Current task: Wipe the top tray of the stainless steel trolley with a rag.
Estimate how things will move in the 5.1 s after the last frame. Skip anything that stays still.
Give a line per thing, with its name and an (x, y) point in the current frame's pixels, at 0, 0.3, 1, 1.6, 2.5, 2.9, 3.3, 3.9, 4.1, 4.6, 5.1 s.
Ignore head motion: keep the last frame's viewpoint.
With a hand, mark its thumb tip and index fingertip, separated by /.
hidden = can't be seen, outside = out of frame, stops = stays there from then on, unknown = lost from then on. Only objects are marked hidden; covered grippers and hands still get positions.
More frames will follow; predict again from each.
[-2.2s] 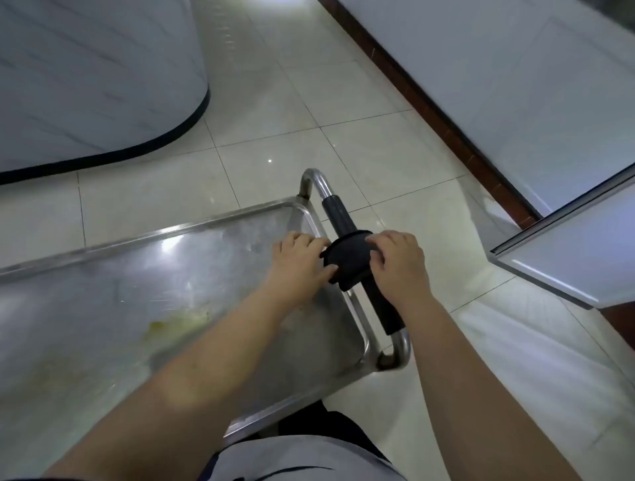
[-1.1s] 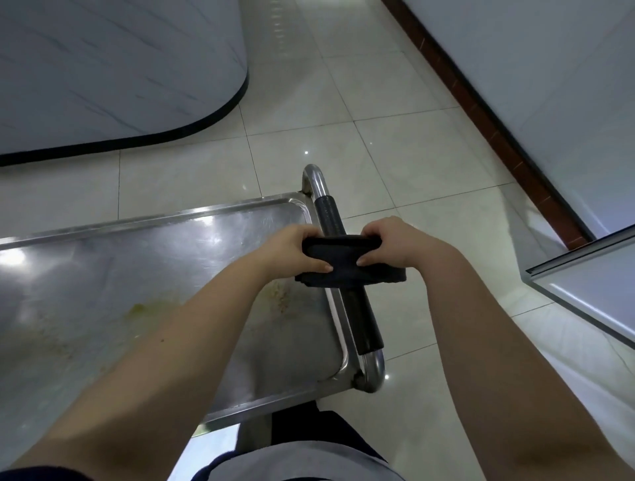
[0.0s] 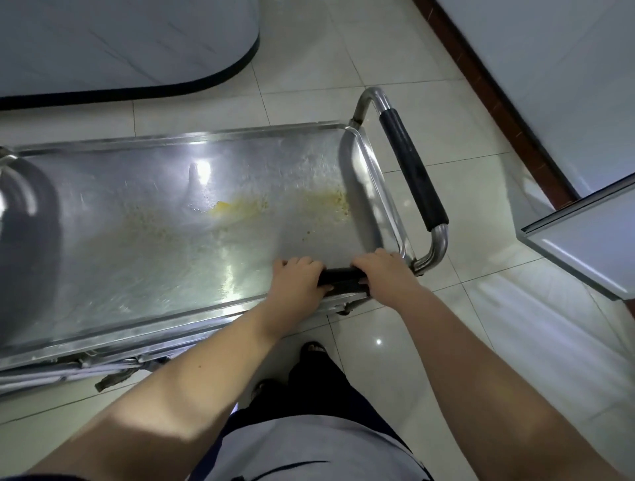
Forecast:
dark folded rag: (343, 280) (342, 246) (357, 255) (327, 161) (347, 243) (312, 148) (330, 217) (293, 136) (330, 132) (347, 203) (327, 142)
left hand: (330, 281)/(322, 271) (326, 254)/(314, 228) (278, 205)/(269, 186) (277, 198)/(268, 180) (259, 181)/(251, 163) stops
right hand: (369, 276)/(351, 267) (353, 255)/(347, 225) (343, 269)/(338, 246) (309, 175)/(306, 153) (326, 250)/(332, 224) (289, 147)/(298, 129) (310, 234)/(312, 211) (273, 139)/(279, 119) (310, 133)/(319, 116) (327, 211)/(330, 192) (308, 141)/(315, 125)

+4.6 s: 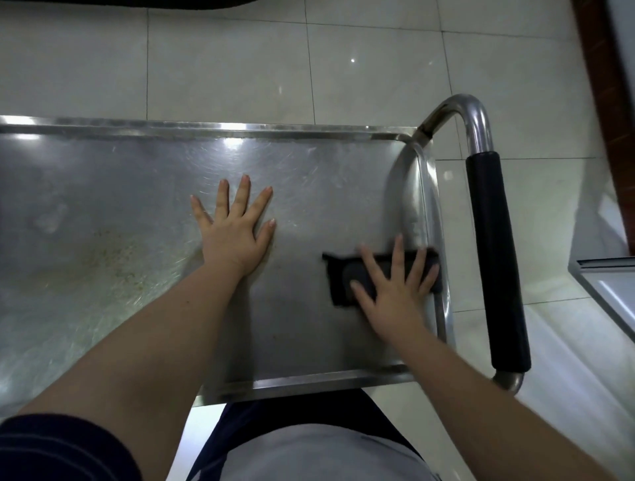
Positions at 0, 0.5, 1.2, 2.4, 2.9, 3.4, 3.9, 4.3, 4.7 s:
dark folded rag: (384, 277) (376, 168) (322, 304) (327, 150) (324, 338) (273, 350) (257, 149) (243, 351) (253, 147)
left hand: (270, 216)/(263, 184) (271, 216)/(264, 185) (262, 215)/(259, 185) (261, 209)/(254, 177) (242, 209)/(239, 176) (168, 207)/(164, 173) stops
right hand: (354, 283)/(365, 250) (350, 164)/(364, 137) (290, 312)/(302, 272) (298, 152)/(314, 123) (296, 344)/(307, 305) (240, 359)/(256, 318) (222, 150)/(243, 119) (209, 349)/(228, 310) (219, 148)/(242, 119)

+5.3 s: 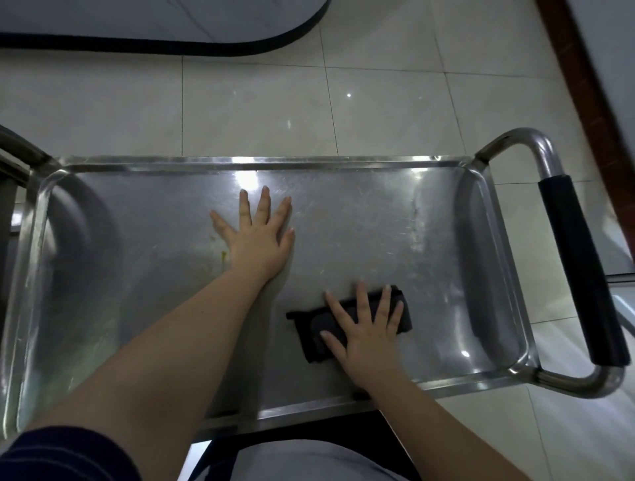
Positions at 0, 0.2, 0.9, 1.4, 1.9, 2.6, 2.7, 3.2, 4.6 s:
dark folded rag: (352, 323) (370, 225) (409, 188) (448, 239) (417, 257) (352, 315) (447, 290) (444, 309) (461, 234)
left hand: (289, 225)/(283, 196) (291, 222)/(285, 195) (289, 222)/(285, 194) (289, 223)/(287, 195) (289, 222)/(286, 195) (290, 220)/(287, 193) (291, 220)/(288, 193) (294, 219)/(290, 192) (312, 225)/(311, 197)
right hand: (327, 320)/(335, 285) (342, 217)/(353, 189) (381, 183)/(399, 164) (402, 227)/(421, 211) (388, 254)/(407, 234) (349, 319)/(352, 283) (420, 287)/(436, 261) (430, 308)/(447, 281) (437, 222)/(450, 200)

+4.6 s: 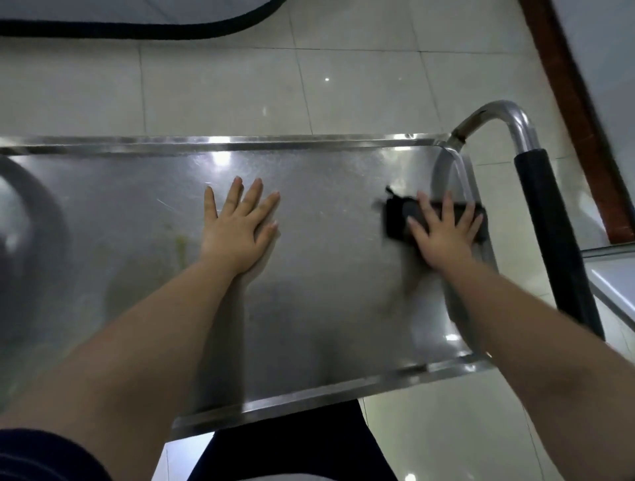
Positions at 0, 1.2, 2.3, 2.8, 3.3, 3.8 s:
dark folded rag: (435, 220) (366, 204) (277, 348) (269, 334) (201, 220) (213, 282)
left hand: (274, 220)/(272, 189) (268, 215)/(264, 184) (184, 237)/(178, 206) (288, 308)/(284, 277) (232, 207)/(230, 178) (258, 250)/(234, 221)
right hand: (410, 209)/(423, 185) (339, 224)/(347, 194) (249, 368)/(245, 325) (287, 216)/(287, 187) stops

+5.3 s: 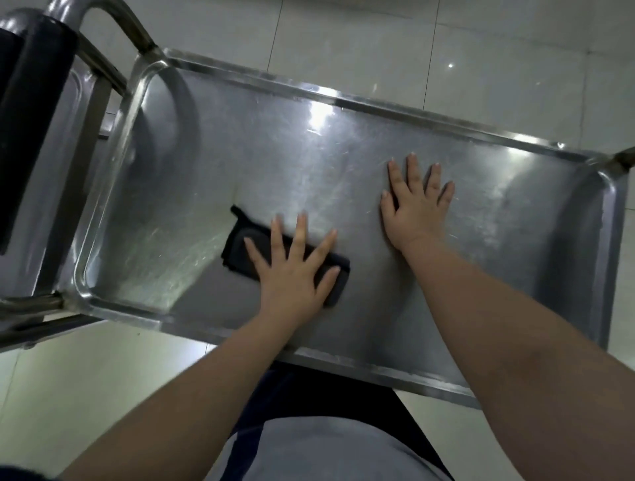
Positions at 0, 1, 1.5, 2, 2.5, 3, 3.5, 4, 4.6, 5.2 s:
dark folded rag: (286, 262) (244, 313) (247, 265) (186, 282) (212, 150) (167, 206) (142, 262) (157, 290) (223, 302) (299, 323)
left hand: (336, 266)/(332, 232) (275, 285)/(268, 249) (296, 265)/(293, 243) (211, 274)/(201, 239) (231, 157)/(224, 128) (190, 198)/(183, 168) (167, 258)/(156, 224) (184, 291)/(179, 255) (249, 306)/(232, 263) (325, 332)/(309, 287)
right hand: (386, 194)/(394, 164) (362, 248)/(371, 218) (350, 241)/(355, 212) (276, 206)/(279, 177) (279, 206)/(282, 176) (272, 205)/(281, 176) (275, 208)/(281, 177) (276, 208)/(282, 176) (277, 208)/(276, 178) (357, 250)/(360, 218)

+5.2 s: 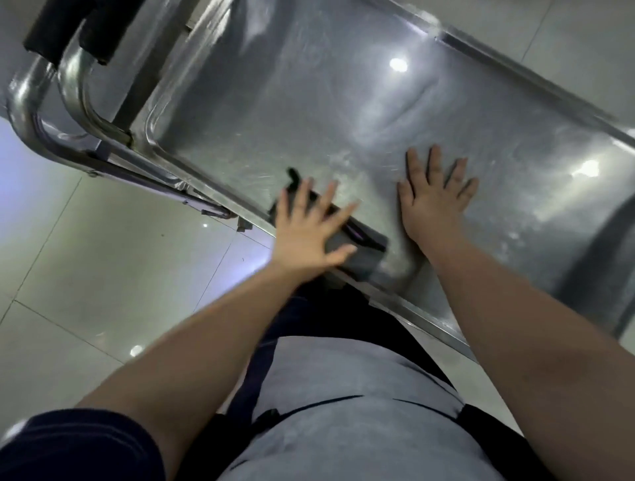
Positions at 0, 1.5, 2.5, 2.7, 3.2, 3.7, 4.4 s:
dark folded rag: (328, 230) (224, 137) (284, 35) (271, 51) outside (406, 33) (353, 35)
left hand: (349, 245)/(348, 200) (259, 139)/(229, 93) (314, 82)/(321, 48) (308, 81)/(315, 46) outside (421, 64)/(428, 30) (377, 80)/(383, 47)
right hand: (403, 182)/(416, 153) (400, 185)/(413, 156) (346, 97)/(371, 66) (346, 97)/(371, 68) (423, 122)/(447, 107) (433, 139)/(462, 118) (431, 140)/(460, 119)

